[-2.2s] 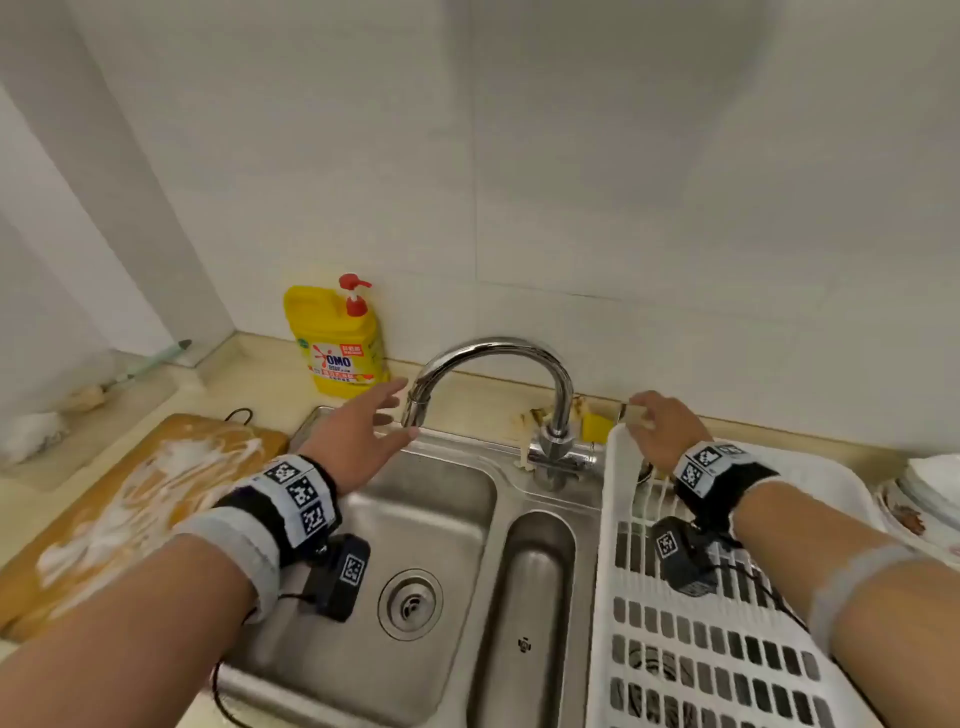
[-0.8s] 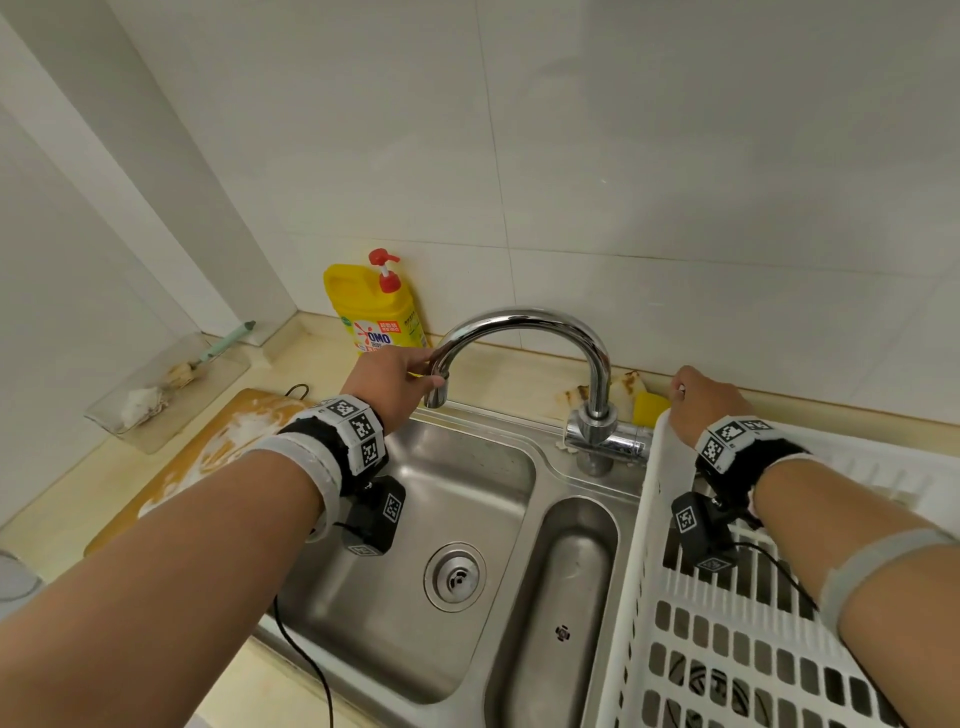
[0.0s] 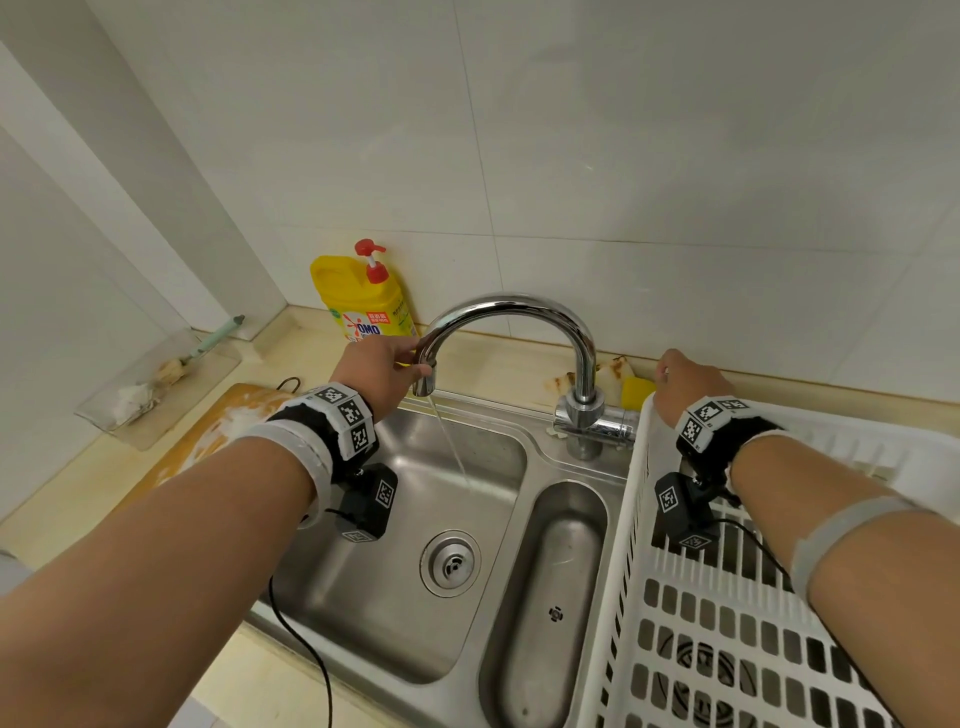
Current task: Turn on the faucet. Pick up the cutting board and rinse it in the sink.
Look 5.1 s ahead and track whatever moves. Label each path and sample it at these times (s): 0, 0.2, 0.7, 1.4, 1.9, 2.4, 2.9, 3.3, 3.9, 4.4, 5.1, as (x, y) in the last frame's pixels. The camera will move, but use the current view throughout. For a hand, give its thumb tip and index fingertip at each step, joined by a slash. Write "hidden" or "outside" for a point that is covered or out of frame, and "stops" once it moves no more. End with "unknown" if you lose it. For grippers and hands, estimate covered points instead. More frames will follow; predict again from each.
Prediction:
wooden cutting board: (210, 435) (210, 435) (210, 435) (210, 435) (210, 435) (200, 487) (273, 490) (313, 466) (343, 488) (361, 491) (373, 479)
left hand: (424, 363)/(434, 349) (425, 363)/(435, 349) (423, 363)/(434, 347) (221, 497)/(232, 474) (138, 488)/(130, 463) (152, 477)/(149, 465) (231, 433)/(222, 408) (262, 393)/(273, 412) (288, 409)/(300, 409) (324, 423)/(331, 415) (370, 417)/(379, 405)
right hand: (671, 385)/(665, 380) (672, 389)/(664, 381) (671, 387)/(664, 382) (353, 531)/(353, 541) (240, 517)/(261, 515) (216, 525)/(252, 512) (315, 509)/(326, 482) (359, 495)/(361, 458) (407, 501)/(408, 481) (429, 430)/(448, 416) (435, 403)/(457, 407)

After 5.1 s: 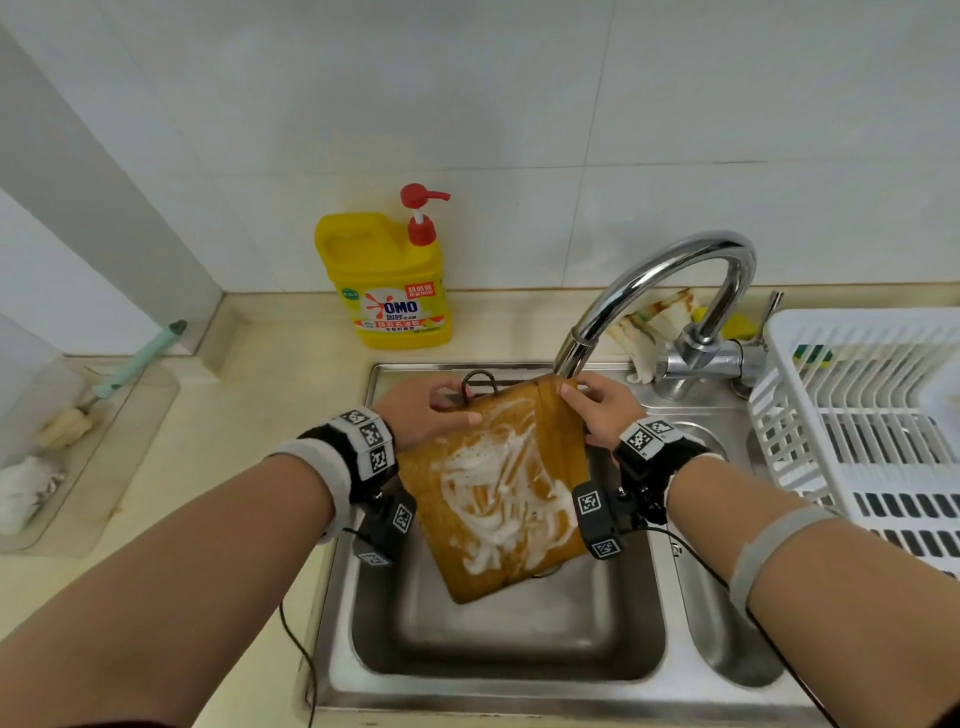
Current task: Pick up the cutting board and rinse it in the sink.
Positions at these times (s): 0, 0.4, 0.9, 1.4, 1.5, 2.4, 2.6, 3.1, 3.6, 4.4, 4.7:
wooden cutting board: (497, 486) (508, 483) (498, 477) (508, 465) (510, 462) (538, 458) (537, 455) (535, 456) (540, 458) (555, 497) (556, 500)
left hand: (482, 416)/(473, 398) (478, 369)/(470, 378) (453, 374)/(460, 378) (483, 360)/(484, 370) (486, 358)/(488, 368) (527, 353)/(532, 361) (525, 351)/(532, 359) (521, 347)/(533, 358) (521, 349)/(532, 359) (512, 398)/(505, 380) (520, 389)/(521, 373)
right hand: (554, 380)/(555, 379) (574, 420)/(575, 390) (556, 516)/(564, 501) (556, 424)/(538, 402) (564, 446)/(545, 437) (568, 412)/(542, 392) (555, 450)/(531, 438) (567, 435)/(541, 408) (570, 410)/(546, 402) (610, 433)/(621, 427) (594, 447)/(608, 437)

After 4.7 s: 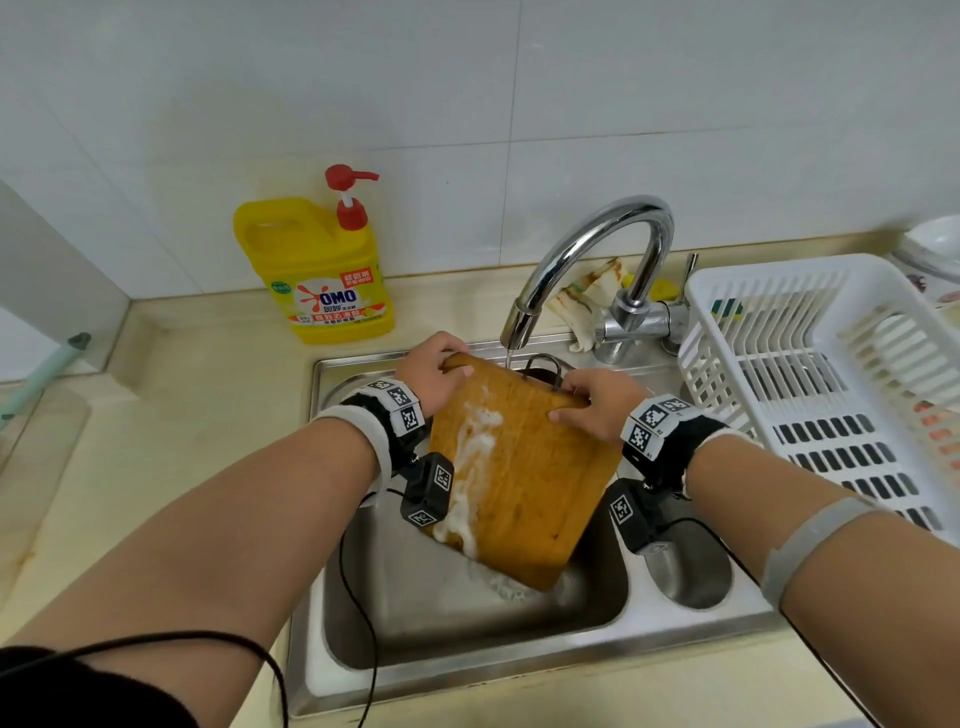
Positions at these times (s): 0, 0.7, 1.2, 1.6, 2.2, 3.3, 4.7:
wooden cutting board: (518, 468) (517, 439) (526, 447) (529, 471) (525, 475) (514, 447) (482, 447)
left hand: (470, 368)/(470, 352) (518, 451)/(492, 381) (515, 430)/(495, 349) (515, 443)/(503, 362) (520, 440)/(514, 352) (473, 398)/(471, 321) (469, 376)/(457, 364)
right hand: (547, 414)/(559, 404) (558, 399)/(573, 398) (556, 411)/(561, 395) (562, 442)/(567, 429) (560, 443)/(566, 435) (544, 405)/(542, 390) (525, 377)/(525, 355)

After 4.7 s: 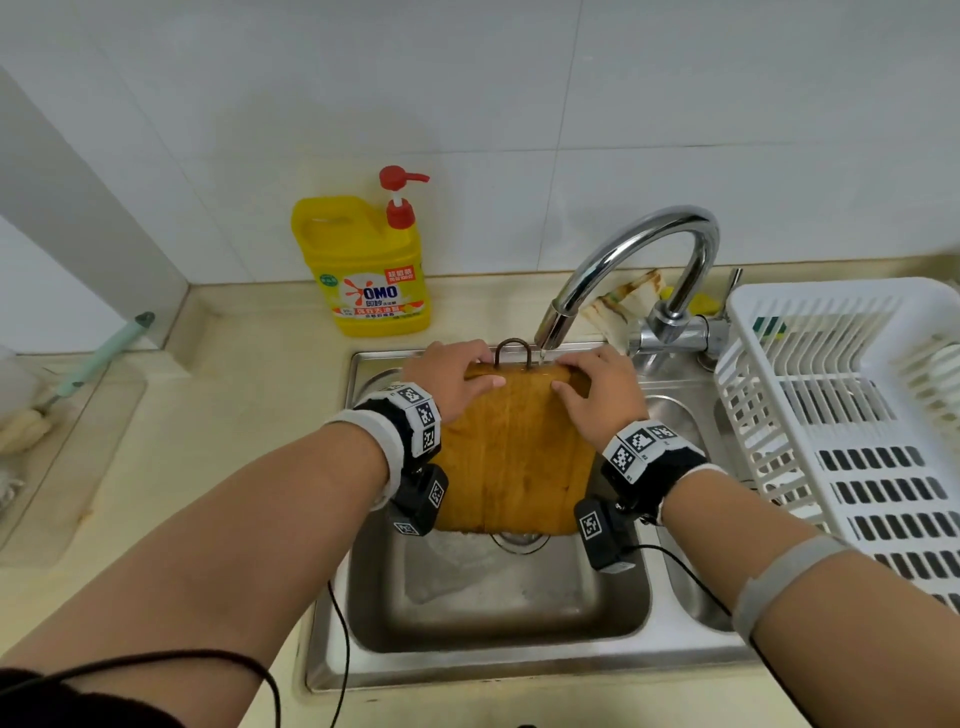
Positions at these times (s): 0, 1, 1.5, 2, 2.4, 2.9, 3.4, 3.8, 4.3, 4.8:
wooden cutting board: (510, 447) (497, 443) (478, 438) (429, 420) (435, 420) (506, 432) (556, 442) (596, 443) (639, 459) (568, 445)
left hand: (503, 376)/(491, 364) (487, 389)/(471, 367) (457, 382)/(445, 366) (345, 384)/(344, 389) (312, 406)/(319, 409) (388, 432)/(356, 417) (440, 446)/(423, 414) (467, 440)/(470, 401) (505, 439)/(511, 402) (445, 413)/(452, 392)
right hand: (558, 381)/(559, 359) (560, 404)/(562, 342) (557, 435)/(557, 393) (545, 444)/(563, 414) (544, 416)/(562, 407) (620, 422)/(632, 381) (677, 434)/(688, 391) (738, 448)/(754, 400) (800, 490)/(823, 437) (709, 463)/(729, 418)

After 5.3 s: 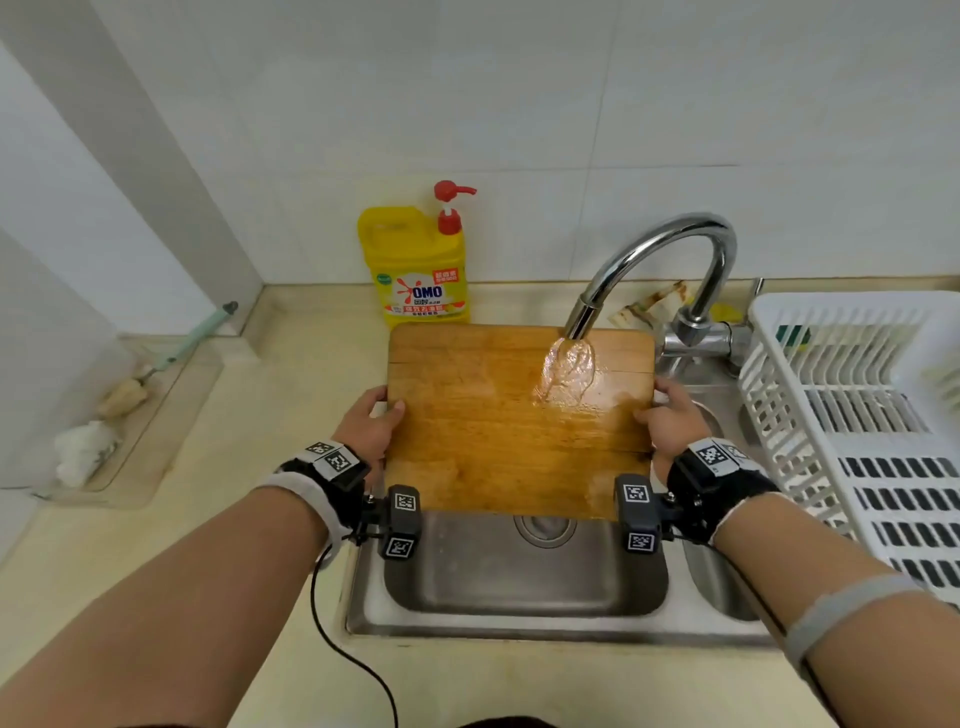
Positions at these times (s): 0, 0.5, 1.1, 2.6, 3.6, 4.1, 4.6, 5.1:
wooden cutting board: (519, 420) (475, 418) (486, 408) (591, 450) (522, 440) (622, 440) (603, 446) (510, 446)
left hand: (409, 397)/(404, 389) (355, 424)/(352, 412) (363, 428)/(358, 412) (483, 462)/(479, 450) (411, 437)/(400, 436) (513, 449)/(508, 444) (498, 447)/(486, 447) (413, 436)/(392, 430)
right hand: (637, 415)/(645, 373) (583, 395)/(583, 359) (596, 377)/(584, 355) (689, 398)/(690, 385) (614, 402)/(615, 374) (731, 386)/(731, 353) (711, 398)/(712, 385) (613, 416)/(607, 393)

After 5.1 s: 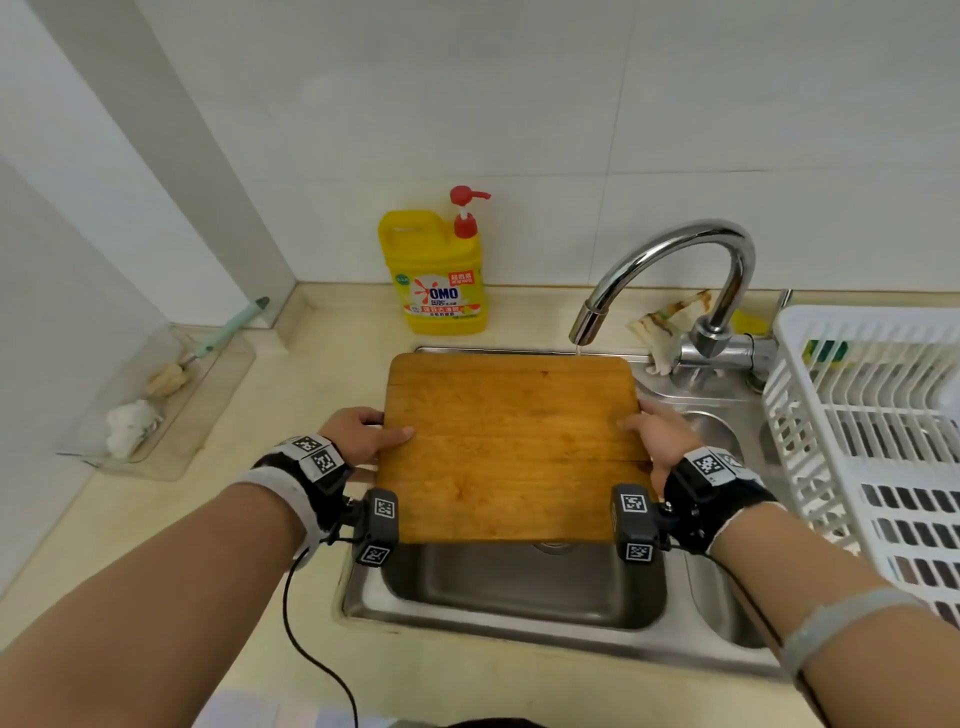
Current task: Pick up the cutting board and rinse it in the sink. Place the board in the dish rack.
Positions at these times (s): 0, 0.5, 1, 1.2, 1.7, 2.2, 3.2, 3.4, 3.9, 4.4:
wooden cutting board: (510, 447) (483, 452) (446, 426) (454, 436) (461, 411) (676, 330) outside outside outside outside
left hand: (416, 432)/(398, 425) (390, 426)/(370, 413) (410, 412)/(395, 381) (428, 424)/(416, 385) (396, 391)/(351, 339) (568, 374)/(475, 282) outside/(866, 359) outside/(863, 360) outside/(864, 370) (930, 366)/(863, 386)
right hand: (615, 424)/(613, 400) (578, 446)/(587, 428) (553, 434)/(566, 393) (505, 435)/(510, 378) (523, 397)/(545, 364) (852, 349)/(877, 263) outside outside outside outside

